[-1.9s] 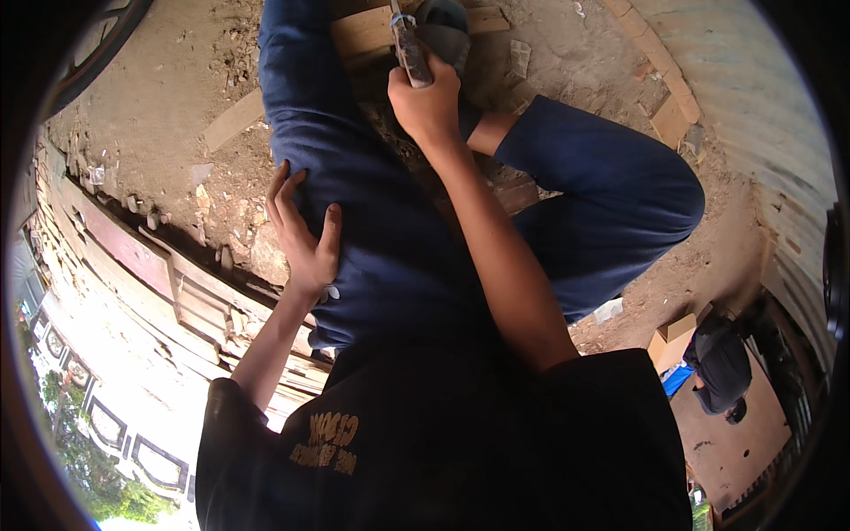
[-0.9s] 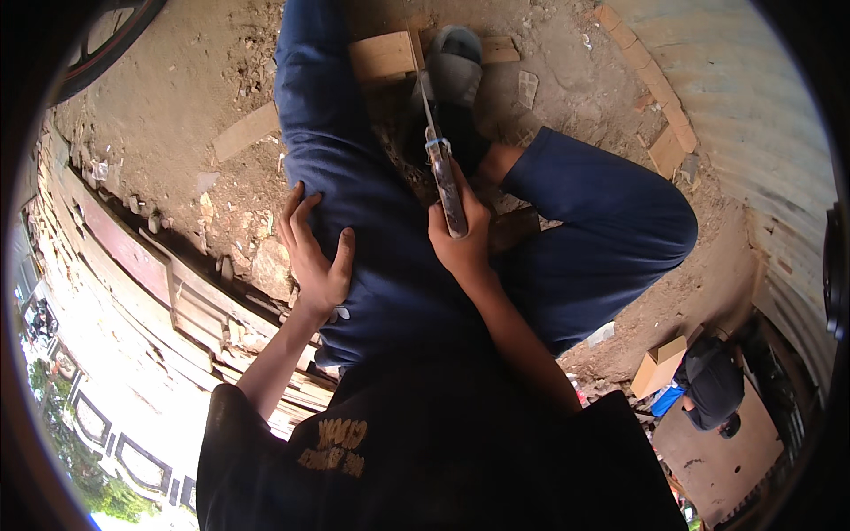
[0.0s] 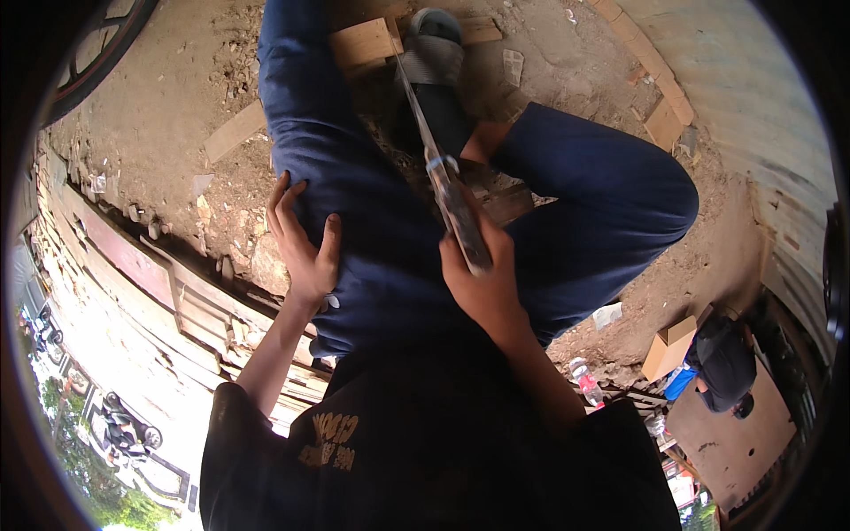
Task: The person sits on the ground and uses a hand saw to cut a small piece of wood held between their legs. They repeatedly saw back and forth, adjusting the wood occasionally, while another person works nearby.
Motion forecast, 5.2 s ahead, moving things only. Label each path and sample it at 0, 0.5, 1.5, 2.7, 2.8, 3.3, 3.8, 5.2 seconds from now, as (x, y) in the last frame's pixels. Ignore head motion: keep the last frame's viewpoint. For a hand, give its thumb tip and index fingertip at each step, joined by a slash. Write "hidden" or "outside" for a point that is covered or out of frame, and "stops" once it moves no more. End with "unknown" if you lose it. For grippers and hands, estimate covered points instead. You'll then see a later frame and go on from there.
hand saw with wooden handle: (430, 146) (419, 103) (445, 165) (498, 102) (501, 107) (462, 126) stops
small wooden block: (364, 42) (364, 42) (375, 37) (388, 28) (388, 28) (382, 37) stops
left hand: (333, 215)/(301, 183) (330, 216)/(297, 184) (379, 55)/(363, 23) (392, 46)/(383, 12) (392, 47)/(388, 13) (388, 51)/(385, 23) (386, 54)/(382, 24) (381, 65)/(365, 22)
right hand: (451, 231)/(458, 177) (432, 184)/(438, 134) (461, 253)/(474, 201) (517, 196)/(518, 155) (522, 199)/(524, 159) (485, 213)/(490, 172) (492, 210)/(497, 171) (493, 213)/(498, 173)

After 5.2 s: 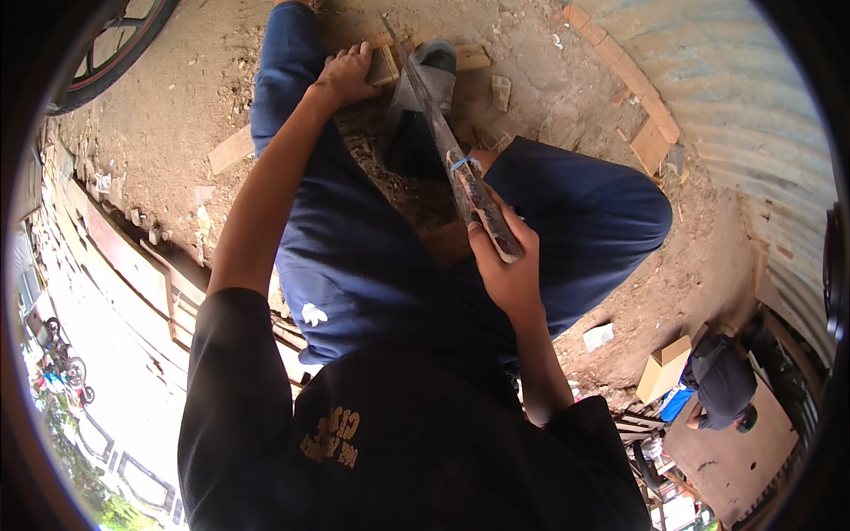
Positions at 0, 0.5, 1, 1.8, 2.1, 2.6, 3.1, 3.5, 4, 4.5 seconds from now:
hand saw with wooden handle: (450, 149) (439, 154) (439, 190) (419, 145) (426, 162) (426, 145) (441, 178) (436, 174) (415, 129) (409, 96)
right hand: (474, 228)/(479, 190) (462, 230)/(470, 189) (451, 271)/(462, 226) (427, 224)/(434, 231) (436, 226)/(440, 232) (434, 216)/(438, 216) (453, 241)/(455, 242) (441, 235)/(445, 236) (424, 191)/(432, 161) (420, 146)/(441, 141)

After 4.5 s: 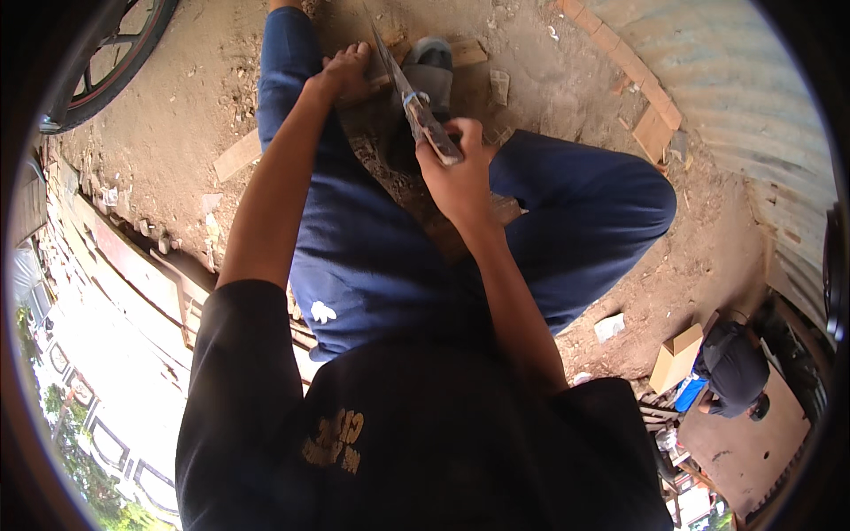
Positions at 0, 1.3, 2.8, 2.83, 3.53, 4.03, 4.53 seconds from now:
hand saw with wooden handle: (408, 96) (414, 120) (411, 116) (415, 125) (387, 59) (407, 106) (410, 108)
right hand: (421, 144)/(442, 139) (420, 166)/(421, 163) (420, 164)/(423, 167) (421, 165)/(424, 168) (385, 105)/(395, 107) (405, 147)/(412, 163) (410, 154)/(415, 166)

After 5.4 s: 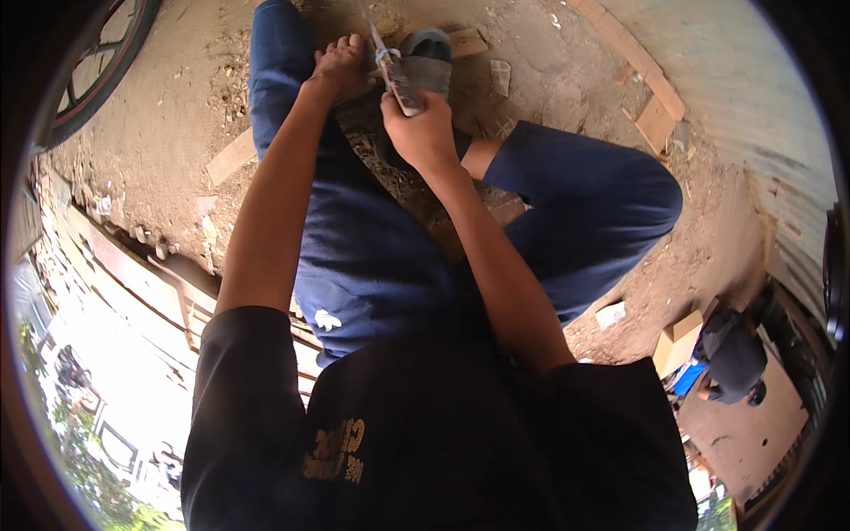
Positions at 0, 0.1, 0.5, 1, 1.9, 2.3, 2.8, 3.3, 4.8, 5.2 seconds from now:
hand saw with wooden handle: (384, 54) (392, 86) (394, 93) (427, 149) (429, 152) (425, 152) (409, 107) (427, 148) (395, 82) (390, 82)
right hand: (389, 108)/(398, 124) (394, 134)/(402, 150) (394, 144)/(404, 156) (431, 208)/(435, 218) (447, 225)/(451, 232) (439, 223)/(443, 228) (430, 184)/(435, 192) (436, 203)/(441, 211) (405, 142)/(413, 159) (400, 150)/(410, 165)

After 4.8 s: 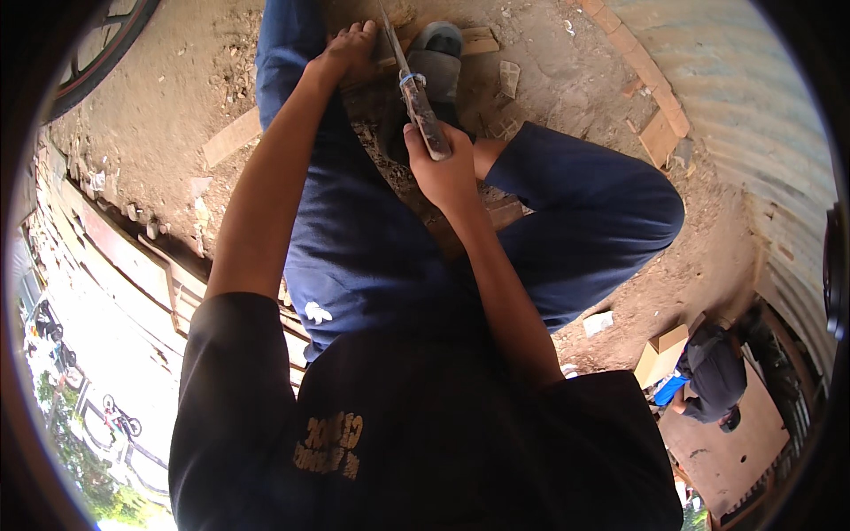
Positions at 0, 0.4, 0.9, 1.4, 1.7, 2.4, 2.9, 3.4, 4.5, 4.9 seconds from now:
hand saw with wooden handle: (406, 74) (402, 74) (419, 107) (427, 133) (418, 108) (407, 76) (444, 176) (452, 207) (447, 206) (464, 217)
right hand: (411, 137)/(417, 154) (405, 144)/(413, 160) (420, 154)/(426, 163) (425, 174)/(427, 181) (418, 154)/(423, 168) (413, 134)/(418, 143) (449, 243)/(458, 247) (456, 275)/(476, 228) (451, 272)/(463, 232) (460, 280)/(479, 238)

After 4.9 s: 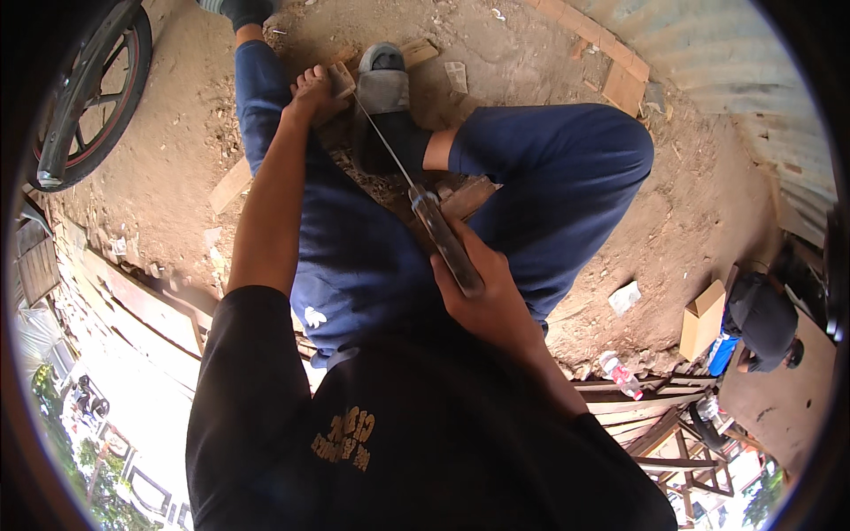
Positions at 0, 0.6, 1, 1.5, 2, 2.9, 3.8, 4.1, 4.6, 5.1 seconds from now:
hand saw with wooden handle: (413, 186) (383, 141) (386, 149) (420, 192) (396, 157) (377, 131) (424, 194) (404, 181) (425, 200) (387, 154)
left hand: (345, 105)/(318, 71) (350, 102)/(322, 70) (350, 101)/(322, 73) (350, 100)/(321, 71) (350, 101)/(321, 71) (321, 68)/(317, 80) stops
right hand: (427, 248)/(433, 202) (405, 206)/(410, 161) (412, 210)/(412, 173) (437, 247)/(439, 208) (424, 220)/(424, 184) (412, 209)/(414, 163) (447, 264)/(448, 200) (436, 253)/(431, 197) (458, 267)/(450, 218) (434, 243)/(428, 185)

